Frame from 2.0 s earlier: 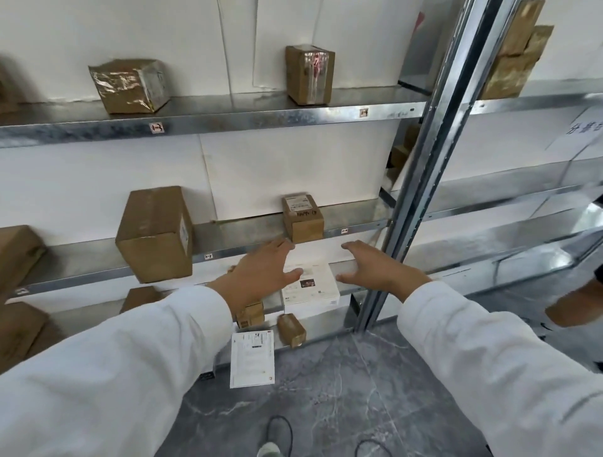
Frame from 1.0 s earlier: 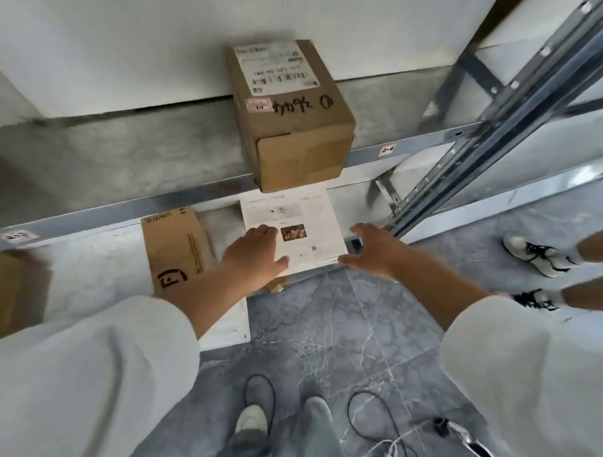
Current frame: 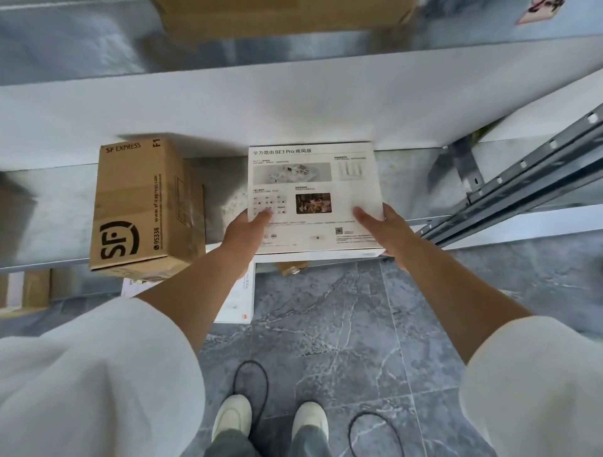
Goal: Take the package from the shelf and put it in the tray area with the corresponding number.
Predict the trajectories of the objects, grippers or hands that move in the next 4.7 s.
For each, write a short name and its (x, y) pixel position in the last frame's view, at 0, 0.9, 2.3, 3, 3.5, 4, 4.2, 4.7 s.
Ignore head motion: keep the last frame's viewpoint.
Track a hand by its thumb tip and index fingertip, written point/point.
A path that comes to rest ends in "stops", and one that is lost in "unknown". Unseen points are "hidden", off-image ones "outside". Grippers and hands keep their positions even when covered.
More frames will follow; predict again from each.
white router box with a dark photo: (316, 200) (311, 380) hidden hidden hidden hidden hidden hidden
left hand: (270, 212)/(272, 212) outside/(161, 439) unknown
right hand: (355, 206)/(363, 207) outside/(421, 413) unknown

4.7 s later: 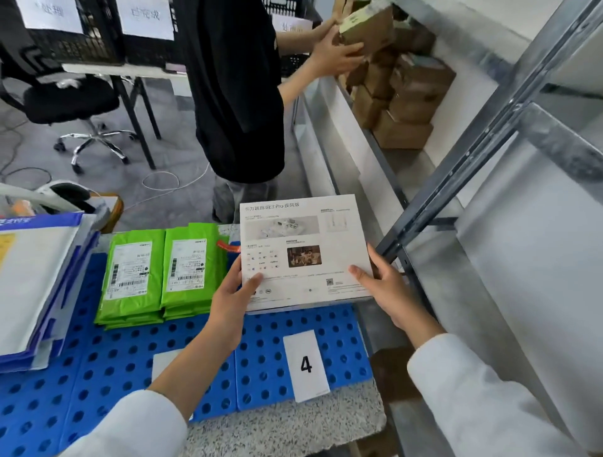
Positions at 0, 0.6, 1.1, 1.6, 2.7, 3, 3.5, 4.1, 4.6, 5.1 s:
white router box with a dark photo: (304, 252) (298, 241) (293, 245) (290, 248) (277, 273) stops
left hand: (262, 276)/(252, 252) (267, 257)/(253, 241) (258, 259)/(245, 241) (253, 260)/(250, 231) outside unknown
right hand: (348, 269)/(361, 242) (334, 249)/(345, 233) (327, 254)/(339, 239) (330, 239)/(351, 228) outside unknown

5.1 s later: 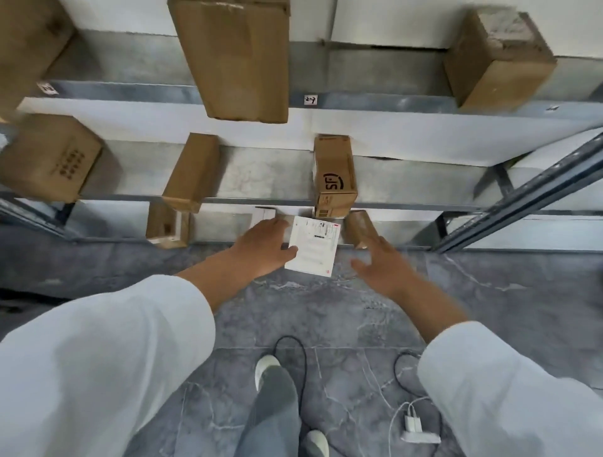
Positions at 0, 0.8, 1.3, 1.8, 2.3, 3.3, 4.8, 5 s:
white router box with a barcode label: (313, 246) (313, 246) (315, 248) (310, 252) (286, 270) (91, 312) outside outside
left hand: (297, 245)/(288, 225) (295, 253)/(288, 246) (292, 244)/(291, 244) (284, 249)/(279, 255) (249, 268)/(247, 274) outside unknown
right hand: (354, 258)/(356, 226) (326, 256)/(331, 252) (321, 247)/(322, 246) (318, 252)/(326, 248) (298, 271)/(305, 262) outside/(110, 328) outside outside

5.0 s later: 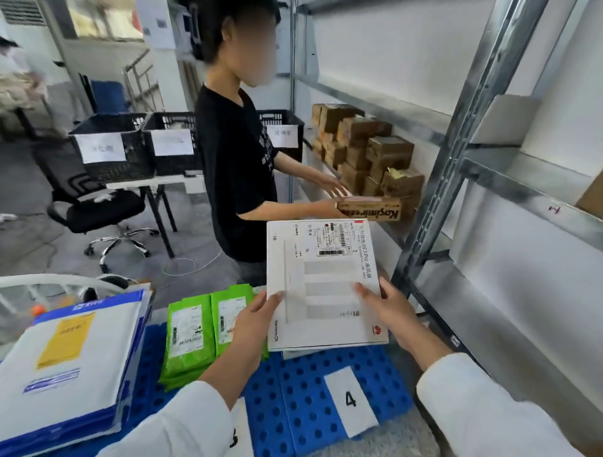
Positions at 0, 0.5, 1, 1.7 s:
white router box with a barcode label: (324, 284) (326, 273) (324, 276) (324, 271)
left hand: (284, 291)/(279, 288) (298, 280)/(293, 291) (293, 282)/(295, 297) (296, 275)/(291, 289)
right hand: (356, 281)/(359, 275) (347, 265)/(349, 259) (346, 270)/(349, 263) (345, 266)/(349, 274)

